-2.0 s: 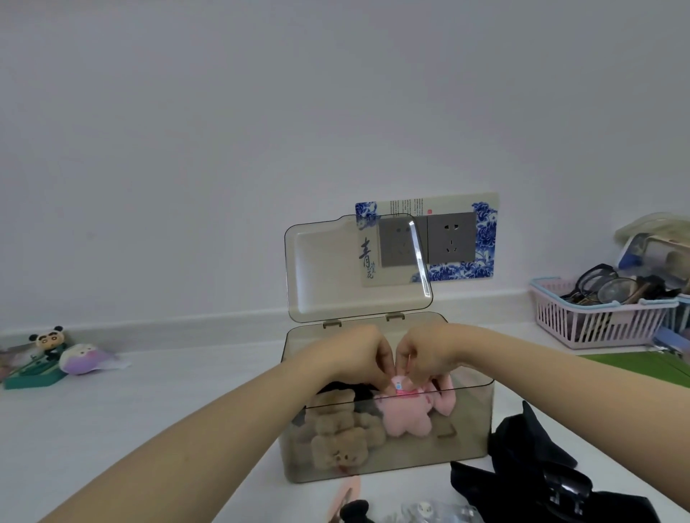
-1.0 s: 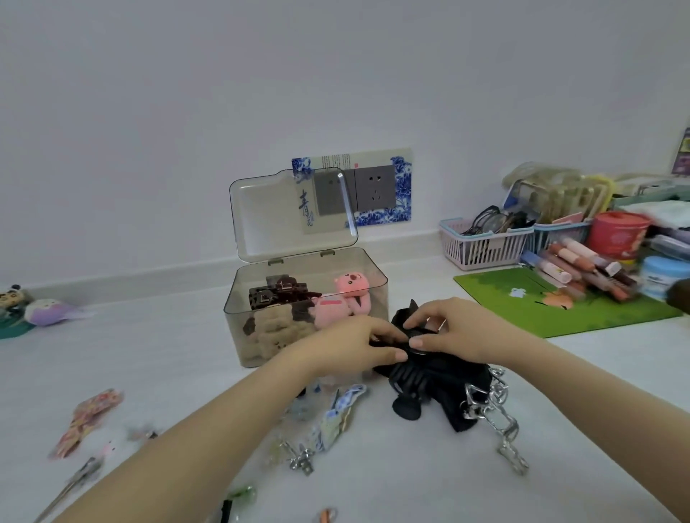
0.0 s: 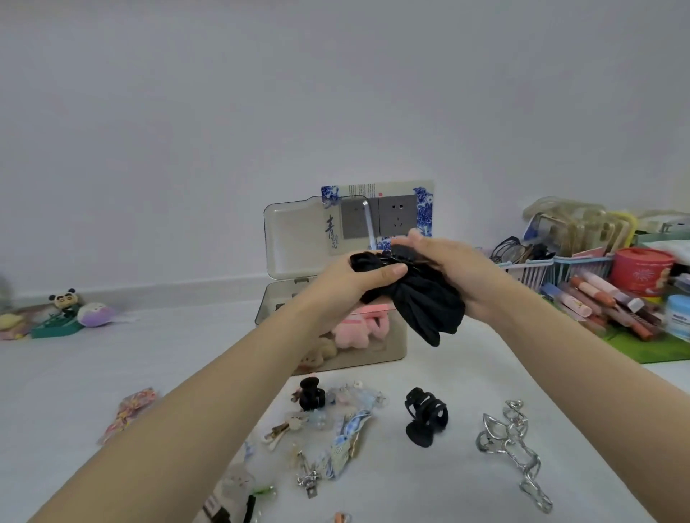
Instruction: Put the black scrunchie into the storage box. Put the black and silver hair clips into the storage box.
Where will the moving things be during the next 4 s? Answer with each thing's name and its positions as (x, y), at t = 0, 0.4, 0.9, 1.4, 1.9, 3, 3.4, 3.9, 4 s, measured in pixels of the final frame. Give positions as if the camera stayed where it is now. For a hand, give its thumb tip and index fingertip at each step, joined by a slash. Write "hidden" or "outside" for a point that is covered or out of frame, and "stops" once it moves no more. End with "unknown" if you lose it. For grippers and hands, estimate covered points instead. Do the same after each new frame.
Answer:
black fabric bow scrunchie: (415, 291) (373, 259) (358, 317) (360, 334) (363, 343) (370, 343) stops
large black claw clip: (426, 415) (426, 415) (426, 415) (426, 415) (426, 415) (426, 415) (425, 407) (380, 346) (357, 320)
silver metal claw clip: (515, 449) (515, 449) (515, 449) (515, 449) (515, 449) (515, 449) (498, 445) (463, 380) (439, 354)
left hand: (408, 271)/(403, 272) (357, 238)/(364, 242) (337, 312)/(339, 305) (353, 308)/(348, 314) (347, 303)/(335, 319) (395, 344)/(397, 346) (443, 427)/(444, 404) (408, 338)/(398, 340) (381, 306)/(378, 318)
right hand: (407, 235)/(387, 243) (360, 245)/(352, 234) (362, 305)/(354, 294) (356, 319)/(345, 309) (361, 316)/(354, 319) (399, 352)/(395, 349) (456, 442)/(444, 398) (436, 351)/(443, 364) (419, 322)/(427, 339)

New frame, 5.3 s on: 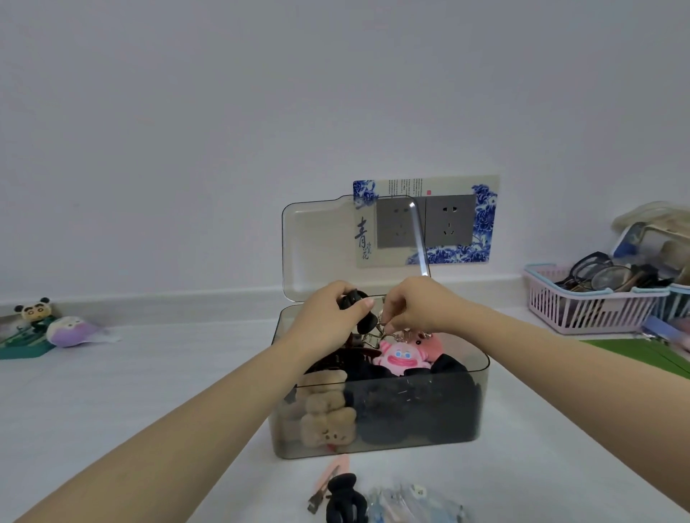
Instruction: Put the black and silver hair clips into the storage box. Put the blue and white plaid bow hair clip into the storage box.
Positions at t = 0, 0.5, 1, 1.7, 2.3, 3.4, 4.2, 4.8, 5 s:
large black claw clip: (358, 310) (364, 314) (376, 338) (367, 341) (369, 359) stops
silver metal claw clip: (376, 332) (391, 334) (386, 316) (389, 326) stops
blue and white plaid bow clip: outside outside outside outside outside outside outside (440, 441) (440, 429)
left hand: (370, 290)/(363, 287) (377, 299)/(371, 288) (397, 333)/(384, 323) (384, 321)/(385, 321) (375, 353)/(382, 335) (367, 453)/(384, 447) outside/(367, 491) outside outside
right hand: (385, 330)/(386, 326) (390, 327)/(385, 324) (396, 327)/(383, 320) (380, 339)/(388, 348) (384, 353)/(388, 352) (381, 469)/(363, 456) outside (442, 436)/(425, 449) (446, 422)/(432, 430)

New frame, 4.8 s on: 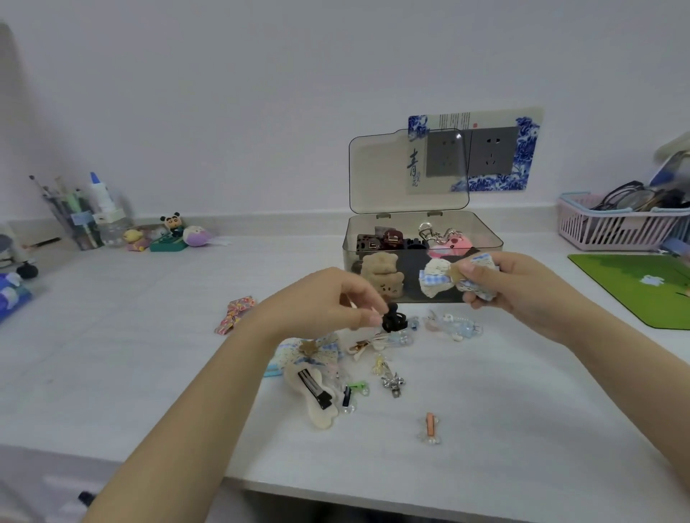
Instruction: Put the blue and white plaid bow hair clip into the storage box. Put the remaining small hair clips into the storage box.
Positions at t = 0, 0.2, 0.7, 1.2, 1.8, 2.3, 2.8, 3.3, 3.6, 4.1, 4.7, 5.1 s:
blue and white plaid bow clip: (457, 276) (459, 272) (407, 300) (392, 316) (440, 205) (458, 224) (445, 242) (448, 249) (449, 244) stops
blue and white plaid bow clip: (307, 350) (307, 350) (307, 350) (339, 338) (392, 202) (424, 221) (443, 222) (448, 232) stops
small black claw clip: (394, 318) (394, 318) (394, 318) (394, 318) (394, 318) (394, 318) (394, 318) (394, 318) (394, 318) (394, 318) (395, 318) (374, 287)
left hand: (383, 314)/(391, 309) (353, 323)/(362, 317) (312, 326)/(316, 315) (342, 336)/(322, 346) (398, 206)/(390, 205) (437, 221)/(436, 220) (453, 230)/(454, 227) (446, 246)/(449, 233) (447, 243)/(453, 228) (438, 222)/(445, 224) (407, 320)/(411, 308) (382, 293)/(388, 270)
right hand: (458, 265)/(447, 273) (461, 261)/(452, 267) (404, 294)/(394, 298) (388, 310)/(382, 313) (428, 200)/(424, 204) (455, 225)/(456, 223) (448, 234)/(446, 230) (448, 239)/(452, 235) (449, 240)/(450, 234) (449, 235)/(443, 224) (420, 326)/(415, 306) (413, 332)/(404, 309)

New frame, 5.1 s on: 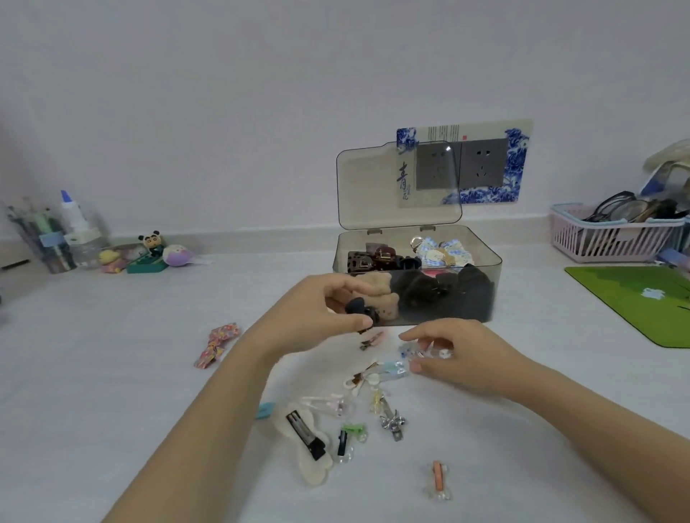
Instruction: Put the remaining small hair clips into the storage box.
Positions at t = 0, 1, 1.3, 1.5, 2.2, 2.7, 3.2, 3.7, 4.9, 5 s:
small black claw clip: (362, 313) (413, 313) (431, 320) (445, 324) (452, 318) (449, 297) (431, 335) (431, 341) (482, 260) (484, 252)
pink oval hair clip: (373, 341) (368, 339) (376, 340) (374, 334) (383, 321) (389, 307) (383, 316) (375, 336) (397, 257) (402, 242)
translucent pastel hair clips: (429, 350) (429, 350) (429, 350) (429, 350) (435, 338) (434, 318) (414, 359) (416, 366) (446, 273) (446, 266)
left hand: (370, 320)/(376, 295) (371, 341)/(374, 333) (368, 343)/(372, 331) (372, 332)/(371, 338) (372, 322)/(382, 317) (379, 309)/(381, 298) (373, 316)/(378, 309) (376, 341)/(377, 350) (410, 250)/(385, 282) (416, 232)/(402, 265)
right hand: (406, 360)/(395, 335) (399, 310)/(394, 305) (419, 314)/(410, 310) (429, 310)/(415, 323) (424, 338)/(425, 335) (414, 310)/(416, 313) (398, 362)/(408, 349) (407, 379)/(402, 364) (440, 279)/(441, 268) (442, 270)/(444, 259)

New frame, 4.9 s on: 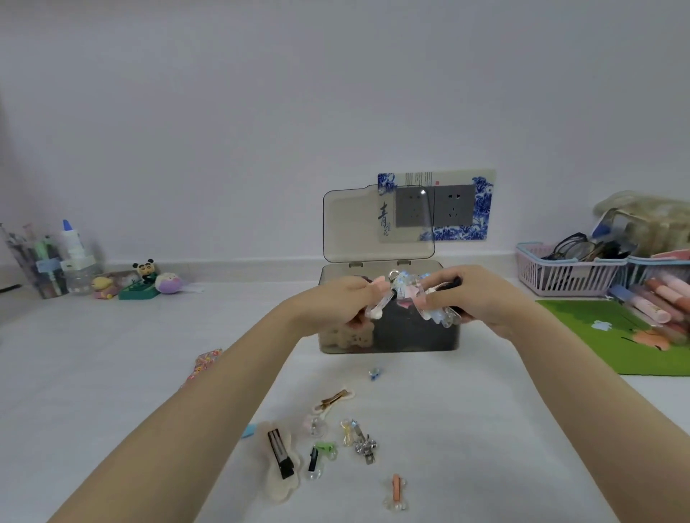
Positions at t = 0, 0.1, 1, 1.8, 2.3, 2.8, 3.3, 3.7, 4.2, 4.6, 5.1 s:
small black claw clip: (451, 289) (453, 282) (463, 255) (467, 258) (449, 267) (406, 270) (404, 276) (408, 272) (419, 266) (421, 282) (412, 290)
pink oval hair clip: (378, 285) (383, 271) (414, 280) hidden hidden hidden hidden hidden hidden hidden hidden
translucent pastel hair clips: (420, 300) (421, 294) (441, 262) (446, 267) (432, 279) (396, 283) (387, 297) (404, 292) (390, 277) (391, 298) (391, 299)
left hand: (387, 279)/(365, 307) (393, 264)/(381, 292) (414, 291)/(422, 283) (422, 275)/(427, 280) (383, 298)/(384, 301) (392, 274)/(395, 271) (375, 300)/(375, 294) (387, 295)/(386, 296) (390, 282)/(390, 272) (385, 298)/(393, 293) (385, 283)/(388, 285)
right hand: (413, 305)/(414, 296) (415, 297)/(417, 288) (434, 266)/(437, 257) (436, 267)/(440, 259) (420, 277)/(423, 269) (391, 291)/(389, 278) (387, 296)/(385, 284) (386, 290)/(386, 279) (391, 269)/(392, 271) (403, 274)/(416, 273) (392, 286)/(394, 284)

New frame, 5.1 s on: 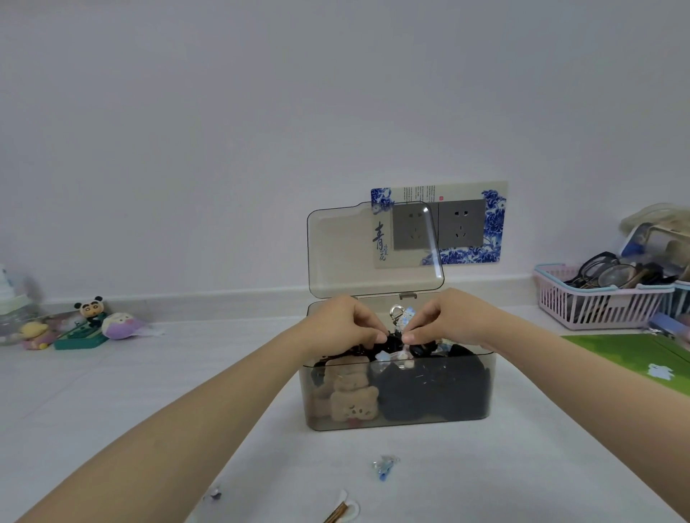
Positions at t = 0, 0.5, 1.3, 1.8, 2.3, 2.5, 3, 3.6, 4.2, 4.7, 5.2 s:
white ribbon bow hair clip: (340, 509) (340, 509) (340, 509) (340, 509) (337, 482) (333, 482) (322, 475) (245, 501) (278, 471) (355, 357) (414, 322)
light blue oval hair clip: hidden hidden outside outside outside outside outside outside outside (279, 387) (376, 332)
left hand: (387, 336)/(391, 338) (401, 334)/(398, 354) (382, 330)/(379, 347) outside/(356, 490) (334, 498)/(343, 484) (332, 482)/(339, 470) (303, 447)/(309, 453) outside (208, 513)/(226, 501) (289, 379)/(295, 369) (374, 333)/(374, 333)
right hand: (397, 341)/(400, 337) (407, 355)/(405, 355) (405, 339)/(399, 333) (374, 474)/(362, 449) (362, 468)/(361, 453) (347, 484)/(335, 462) (336, 476)/(340, 485) (248, 502)/(249, 506) (285, 474)/(282, 479) (376, 353)/(364, 355) (427, 308)/(425, 311)

